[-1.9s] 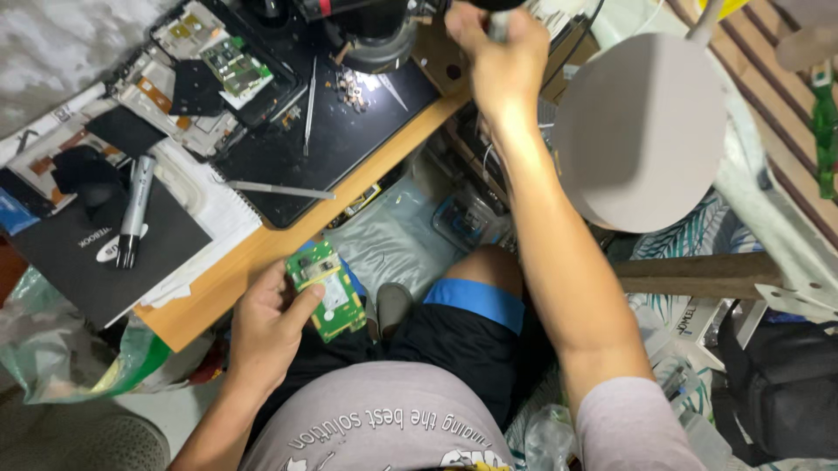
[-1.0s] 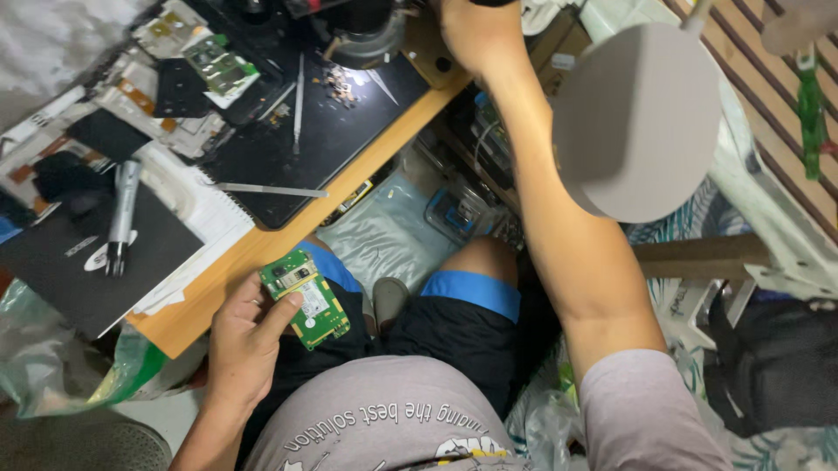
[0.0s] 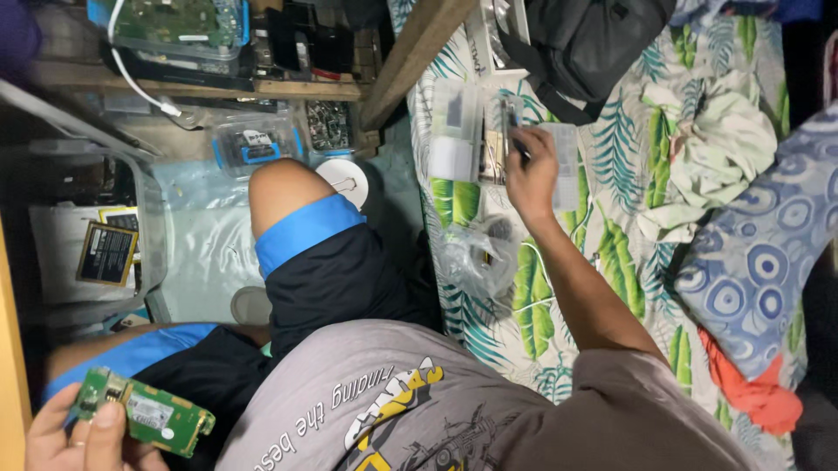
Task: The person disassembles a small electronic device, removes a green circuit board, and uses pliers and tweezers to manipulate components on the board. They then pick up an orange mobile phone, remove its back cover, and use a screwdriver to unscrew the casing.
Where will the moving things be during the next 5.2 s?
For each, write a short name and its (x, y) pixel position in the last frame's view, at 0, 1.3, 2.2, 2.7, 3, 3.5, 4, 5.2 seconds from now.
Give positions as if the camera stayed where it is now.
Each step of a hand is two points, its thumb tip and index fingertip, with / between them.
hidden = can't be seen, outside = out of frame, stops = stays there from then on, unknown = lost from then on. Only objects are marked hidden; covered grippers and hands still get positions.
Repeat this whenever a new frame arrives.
green circuit board: (144, 412) (82, 421) (117, 401) (112, 407) (97, 411) (143, 392) (147, 400) (148, 399)
yellow and black pliers: hidden hidden outside (330, 73) (240, 215) (109, 421) outside outside
left hand: (109, 401)/(83, 388) (69, 430)/outside (92, 414)/(46, 381) (75, 412)/(103, 379) (87, 404)/(76, 368) (132, 392)/(132, 353) (140, 397)/(131, 356) (140, 398)/(134, 363)
right hand: (512, 151)/(511, 135) (344, 338)/(360, 331) (354, 225)/(361, 225) outside unknown

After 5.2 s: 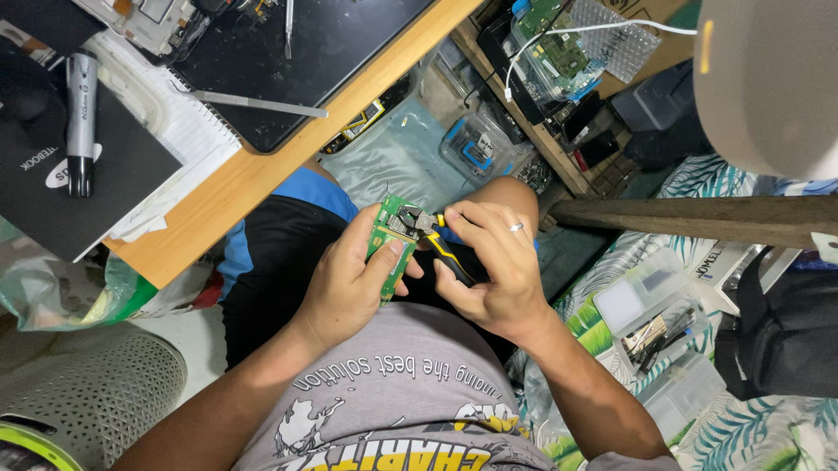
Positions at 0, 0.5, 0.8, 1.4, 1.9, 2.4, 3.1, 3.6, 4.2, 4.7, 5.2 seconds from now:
green circuit board: (393, 243) (400, 249) (399, 248) (401, 248) (399, 247) (400, 249) (402, 248) (402, 249) (414, 247) (388, 255) (384, 247)
yellow and black pliers: (439, 239) (452, 231) (448, 240) (440, 244) (442, 242) (443, 240) (442, 238) (442, 239) (468, 234) outside hidden
left hand: (398, 239)/(405, 217) (402, 241)/(419, 223) (399, 235)/(417, 226) (401, 237)/(414, 228) (400, 234)/(414, 226) (402, 236)/(416, 225) (402, 235)/(414, 226) (403, 233)/(413, 233) (404, 232)/(421, 228) (387, 232)/(408, 236) (383, 227)/(396, 231)
right hand: (443, 262)/(454, 219) (454, 250)/(477, 236) (449, 264)/(474, 256) (440, 270)/(460, 223) (447, 269)/(454, 216) (450, 269)/(444, 212) (450, 263)/(445, 213) (453, 259)/(445, 215) (465, 257)/(470, 222) outside (793, 133)/outside

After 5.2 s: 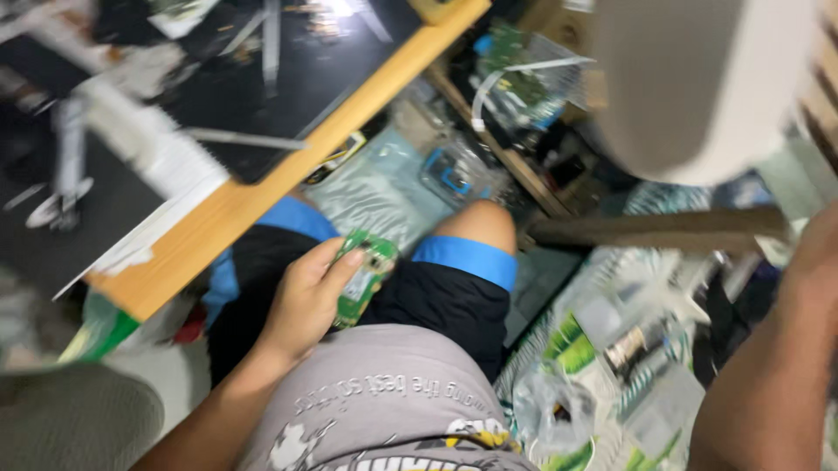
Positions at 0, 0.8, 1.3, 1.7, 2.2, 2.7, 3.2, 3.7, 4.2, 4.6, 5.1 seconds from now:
green circuit board: (361, 275) (278, 267) (278, 263) (280, 263) (324, 282) stops
thin silver blade tool: (271, 46) (271, 46) (286, 28) (316, 100) (411, 245) (429, 254) (428, 265) (414, 338) (425, 292) (423, 242) (416, 219)
left hand: (359, 255)/(373, 258) (276, 257)/(280, 238) (275, 258)/(280, 237) (281, 256)/(284, 239) (320, 276)/(326, 255) (331, 280)/(335, 256) (330, 281)/(335, 258) (325, 284)/(327, 255) (323, 285)/(323, 252) (321, 279)/(325, 249) (327, 275)/(330, 242)
right hand: (732, 148)/(766, 113) (261, 126)/(261, 117) (286, 70)/(314, 74) (328, 156)/(337, 161) (382, 248)/(391, 237) (396, 255)/(406, 243) (390, 263)/(396, 256) (361, 279)/(372, 282) (374, 270)/(380, 265) (386, 249)/(393, 246) (385, 228)/(387, 224)

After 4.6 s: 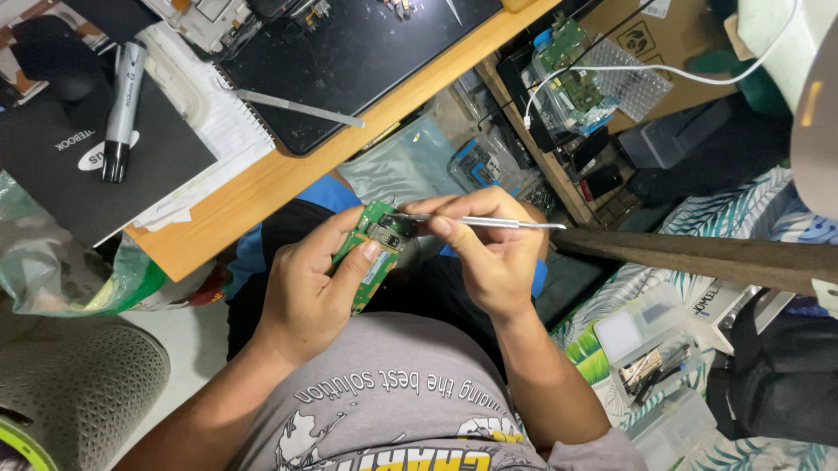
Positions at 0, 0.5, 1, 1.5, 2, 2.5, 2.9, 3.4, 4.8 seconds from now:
green circuit board: (373, 253) (374, 254) (366, 254) (373, 253) (374, 246) (383, 249) (383, 252) (380, 246) (379, 274)
thin silver blade tool: (484, 221) (474, 199) (458, 238) (473, 202) (475, 214) (484, 210) (479, 196) hidden hidden
left hand: (373, 245)/(377, 216) (376, 242)/(380, 210) (375, 235)/(375, 215) (382, 233)/(383, 215) (383, 229)/(386, 212) (394, 234)/(393, 211) (393, 232)/(401, 214) (394, 234)/(397, 218) (387, 254)/(397, 243)
right hand: (441, 224)/(448, 222) (439, 203)/(441, 200) (420, 228)/(427, 224) (435, 208)/(440, 203) (433, 213)/(437, 210) (446, 213)/(454, 208) (438, 205)/(441, 201) (452, 214)/(432, 200) (525, 230)/(526, 220)

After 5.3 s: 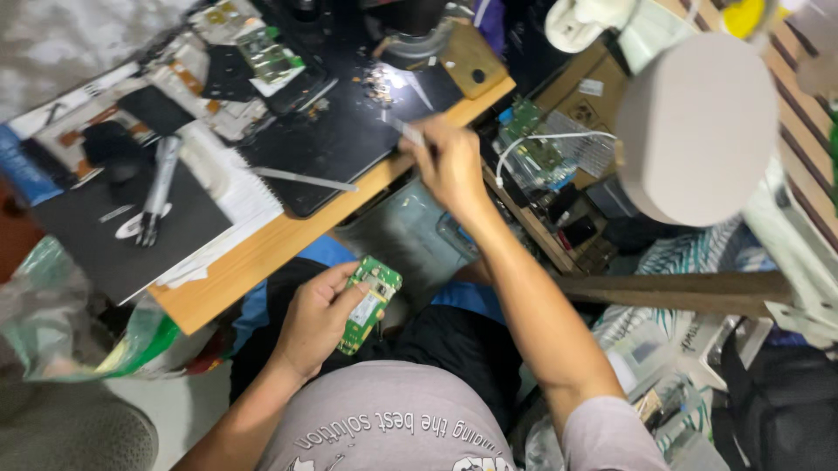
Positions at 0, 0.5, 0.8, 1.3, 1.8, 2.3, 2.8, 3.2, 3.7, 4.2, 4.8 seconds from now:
green circuit board: (368, 305) (334, 261) (342, 252) (362, 243) (361, 245) (336, 260) (340, 260) (340, 260) (339, 257) (348, 259) (346, 249)
thin silver blade tool: (409, 132) (415, 117) (403, 249) (416, 254) (418, 259) (381, 303) (393, 285) (391, 285) hidden hidden (409, 261)
left hand: (367, 284)/(380, 272) (322, 257)/(337, 233) (328, 253)/(340, 225) (333, 257)/(343, 237) (340, 265)/(345, 250) (314, 272)/(333, 225) (307, 256)/(348, 235) (320, 259)/(352, 242) (321, 259)/(346, 250) (328, 261)/(339, 239) (337, 261)/(314, 215)
right hand: (416, 145)/(412, 136) (404, 129)/(409, 129) (380, 258)/(375, 250) (384, 272)/(380, 263) (390, 269)/(385, 261) (357, 305)/(368, 269) (351, 315)/(379, 255) (352, 310)/(379, 254) (351, 304)/(378, 252) (362, 304)/(376, 259) (379, 270)/(375, 268)

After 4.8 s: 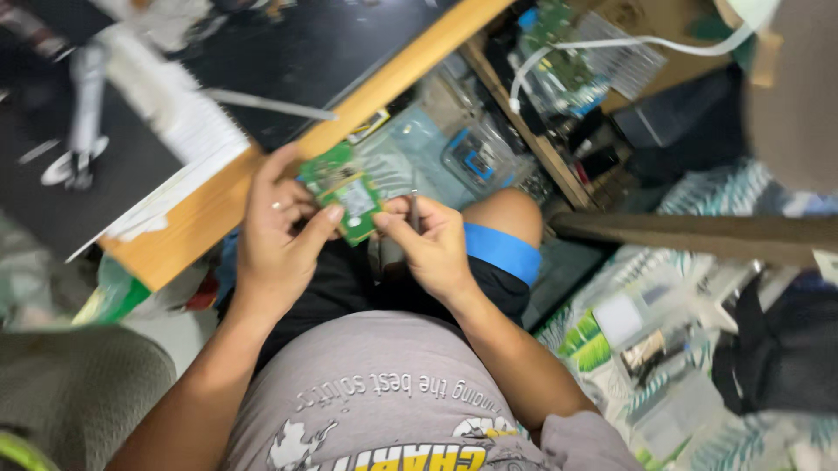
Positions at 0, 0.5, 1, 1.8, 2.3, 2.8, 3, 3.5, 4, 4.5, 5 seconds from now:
green circuit board: (342, 194) (500, 190) hidden hidden hidden hidden hidden hidden hidden hidden hidden
clear plastic bag: hidden hidden hidden (602, 369) (602, 369) (602, 369) (602, 369) (602, 369) (583, 359) (582, 356) (583, 371)
left hand: (332, 208)/(304, 153) (341, 245)/(317, 178) (291, 246)/(296, 240) (287, 222)/(285, 203) (302, 221)/(298, 182) (290, 216)/(288, 200) (270, 202)/(270, 185) (262, 169)/(268, 167) (274, 164)/(285, 168) (296, 173)/(297, 159) (291, 174)/(292, 158)
right hand: (380, 219)/(376, 215) (547, 191)/(550, 185) (601, 137)/(601, 130) (589, 218)/(592, 207) unknown

